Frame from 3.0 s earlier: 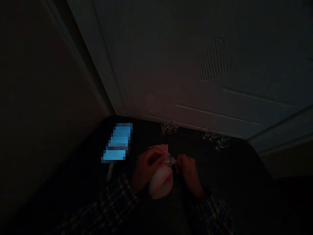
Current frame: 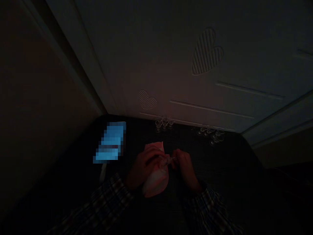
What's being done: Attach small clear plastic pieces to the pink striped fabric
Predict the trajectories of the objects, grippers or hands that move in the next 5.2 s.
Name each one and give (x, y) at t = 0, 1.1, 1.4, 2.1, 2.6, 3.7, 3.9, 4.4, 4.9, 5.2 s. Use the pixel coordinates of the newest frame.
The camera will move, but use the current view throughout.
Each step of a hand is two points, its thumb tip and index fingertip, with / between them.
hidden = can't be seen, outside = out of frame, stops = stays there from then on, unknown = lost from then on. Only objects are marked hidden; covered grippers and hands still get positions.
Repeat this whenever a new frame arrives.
small clear stemmed cup: (168, 160) (166, 158) (162, 154) (159, 151) (160, 151) (163, 150) stops
left hand: (161, 158)/(166, 156) (162, 159)/(165, 150) (161, 158)/(160, 146) (160, 155)/(157, 143) (161, 155)/(159, 143) (155, 151)/(159, 148) (156, 151)/(161, 147) (157, 154)/(157, 147) (159, 154)/(163, 152) (160, 156)/(164, 153)
right hand: (177, 150)/(175, 164) (174, 152)/(174, 165) (169, 156)/(169, 165) (164, 159)/(163, 163) (165, 157)/(162, 163) (169, 153)/(166, 153) (170, 153)/(167, 153) (168, 154)/(165, 154) stops

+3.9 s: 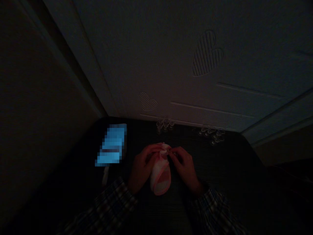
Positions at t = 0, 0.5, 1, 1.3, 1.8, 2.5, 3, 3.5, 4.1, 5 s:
left hand: (158, 153)/(163, 148) (159, 156)/(159, 149) (161, 156)/(165, 153) (162, 158)/(166, 154) (163, 158)/(166, 157) (162, 157)/(166, 154) (163, 158)/(164, 151) (162, 157)/(163, 154) (158, 153)/(160, 153) (160, 155)/(161, 153)
right hand: (171, 154)/(169, 154) (170, 155)/(167, 155) (170, 157)/(167, 155) (171, 157)/(168, 157) (170, 158)/(167, 157) (171, 157)/(167, 157) (170, 158)/(167, 158) (169, 158)/(166, 155) (168, 157)/(169, 152) (174, 154)/(172, 149)

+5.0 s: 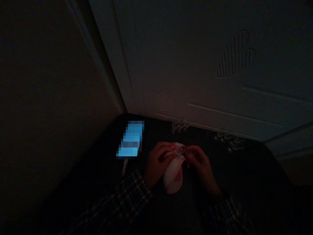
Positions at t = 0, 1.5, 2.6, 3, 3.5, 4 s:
left hand: (175, 154)/(176, 152) (177, 157)/(171, 148) (178, 160)/(179, 149) (177, 158)/(177, 152) stops
right hand: (189, 155)/(187, 150) (182, 159)/(186, 150) (187, 156)/(188, 152) (185, 158)/(187, 149) stops

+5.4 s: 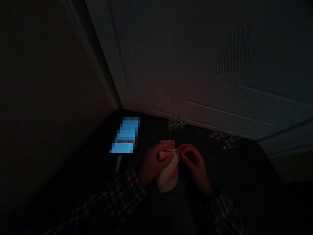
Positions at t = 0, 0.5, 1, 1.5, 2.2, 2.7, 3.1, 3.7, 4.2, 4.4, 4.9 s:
left hand: (171, 156)/(172, 150) (171, 156)/(172, 150) (171, 155)/(172, 149) (170, 155)/(171, 149) (171, 156)/(172, 149) (173, 155)/(171, 144) (169, 152)/(168, 143) (165, 153)/(170, 153) (168, 152)/(166, 138) (170, 154)/(167, 136) (172, 153)/(167, 137)

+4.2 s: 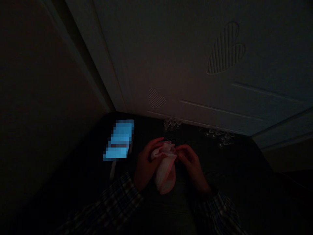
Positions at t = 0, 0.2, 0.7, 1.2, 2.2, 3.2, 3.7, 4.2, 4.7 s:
right hand: (179, 154)/(178, 151) (179, 154)/(177, 151) (182, 151)/(178, 152) (174, 158)/(175, 153) (172, 160)/(175, 153) (179, 154)/(181, 149) (184, 152)/(185, 148) (183, 153)/(183, 149) (183, 153)/(183, 148)

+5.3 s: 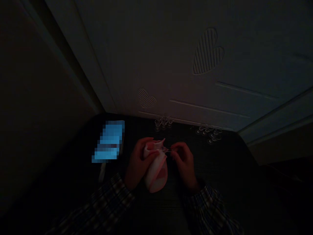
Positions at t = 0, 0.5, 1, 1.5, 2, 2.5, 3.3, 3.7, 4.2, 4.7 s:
small clear stemmed cup: (163, 149) (163, 149) (164, 150) (165, 151) (165, 154) (162, 152) (167, 155) (189, 142) (188, 138) (194, 136)
left hand: (157, 152)/(152, 139) (158, 152)/(158, 144) (158, 152)/(159, 144) (160, 155)/(160, 144) (162, 159)/(164, 150) (160, 155)/(160, 145) (160, 158)/(165, 154) (161, 157)/(166, 152) (158, 155)/(163, 154) (157, 155)/(162, 154)
right hand: (172, 152)/(173, 148) (173, 152)/(174, 147) (173, 151)/(173, 148) (175, 149)/(173, 149) (178, 149)/(173, 149) (167, 155)/(167, 152) (174, 151)/(172, 157) (196, 140)/(192, 141) (193, 142)/(191, 141) (190, 142)/(187, 142)

